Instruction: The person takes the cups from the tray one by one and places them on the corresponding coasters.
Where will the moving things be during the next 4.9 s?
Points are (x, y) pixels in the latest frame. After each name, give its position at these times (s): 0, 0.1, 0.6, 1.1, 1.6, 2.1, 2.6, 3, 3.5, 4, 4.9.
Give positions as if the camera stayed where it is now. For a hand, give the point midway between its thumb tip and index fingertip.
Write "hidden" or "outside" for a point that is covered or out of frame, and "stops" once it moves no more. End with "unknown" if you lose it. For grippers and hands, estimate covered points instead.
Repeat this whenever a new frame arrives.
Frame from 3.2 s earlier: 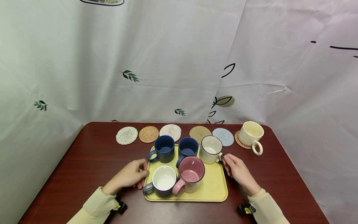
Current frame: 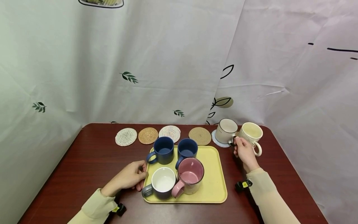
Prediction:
right hand: (235, 141) (235, 142) (235, 141) (235, 141) (238, 141) (240, 144) (235, 152) (226, 162) (213, 178) (193, 195) (173, 205)

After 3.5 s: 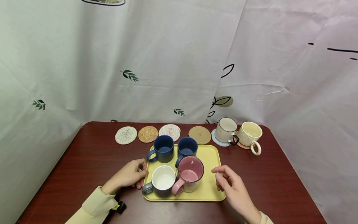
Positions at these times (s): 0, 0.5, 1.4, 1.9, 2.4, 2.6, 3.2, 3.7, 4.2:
pink patterned mug: (190, 174) (190, 174) (190, 174) (190, 174) (190, 174) (191, 176) (191, 180) (194, 180) (199, 178)
right hand: (213, 176) (193, 193) (173, 203) (171, 203) (176, 205) (180, 206) (196, 208) (209, 203) (216, 200)

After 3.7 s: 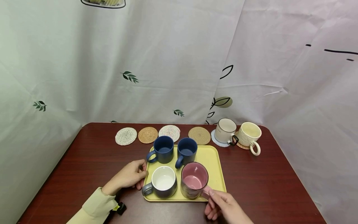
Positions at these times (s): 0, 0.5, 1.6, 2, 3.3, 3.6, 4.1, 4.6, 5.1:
pink patterned mug: (194, 180) (199, 178) (210, 150) (209, 141) (202, 127) stops
right hand: (208, 204) (215, 200) (223, 166) (221, 155) (211, 136) (210, 136) (211, 136) (219, 151) (221, 175)

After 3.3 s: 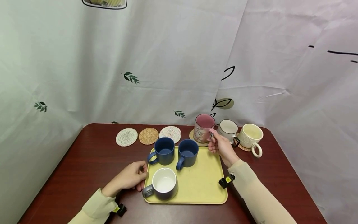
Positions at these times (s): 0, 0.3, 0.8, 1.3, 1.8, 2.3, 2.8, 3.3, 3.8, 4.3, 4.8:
gray mug with white interior: (164, 184) (164, 184) (164, 184) (164, 184) (164, 184) (164, 184) (164, 184) (164, 184) (164, 184) (164, 184) (155, 185)
right hand: (212, 137) (211, 137) (212, 138) (220, 153) (222, 177) (224, 178) stops

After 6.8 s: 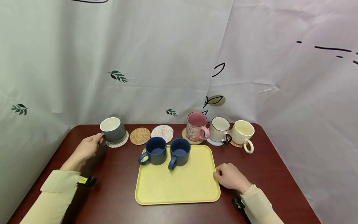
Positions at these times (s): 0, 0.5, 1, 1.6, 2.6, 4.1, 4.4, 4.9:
dark blue mug: (156, 151) (156, 151) (156, 151) (156, 151) (156, 150) (142, 131) (138, 128) (137, 129)
left hand: (96, 140) (96, 142) (96, 142) (91, 138) (139, 159) (128, 141) (125, 138) (124, 138)

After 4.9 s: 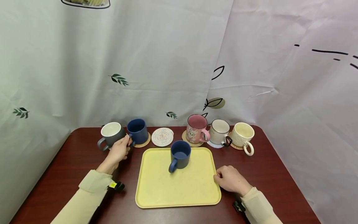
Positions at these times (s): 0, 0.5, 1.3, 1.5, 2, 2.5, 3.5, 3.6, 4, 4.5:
left hand: (124, 141) (125, 141) (125, 142) (124, 142) (123, 139) (145, 153) (173, 173) (174, 173) (172, 171) (171, 170)

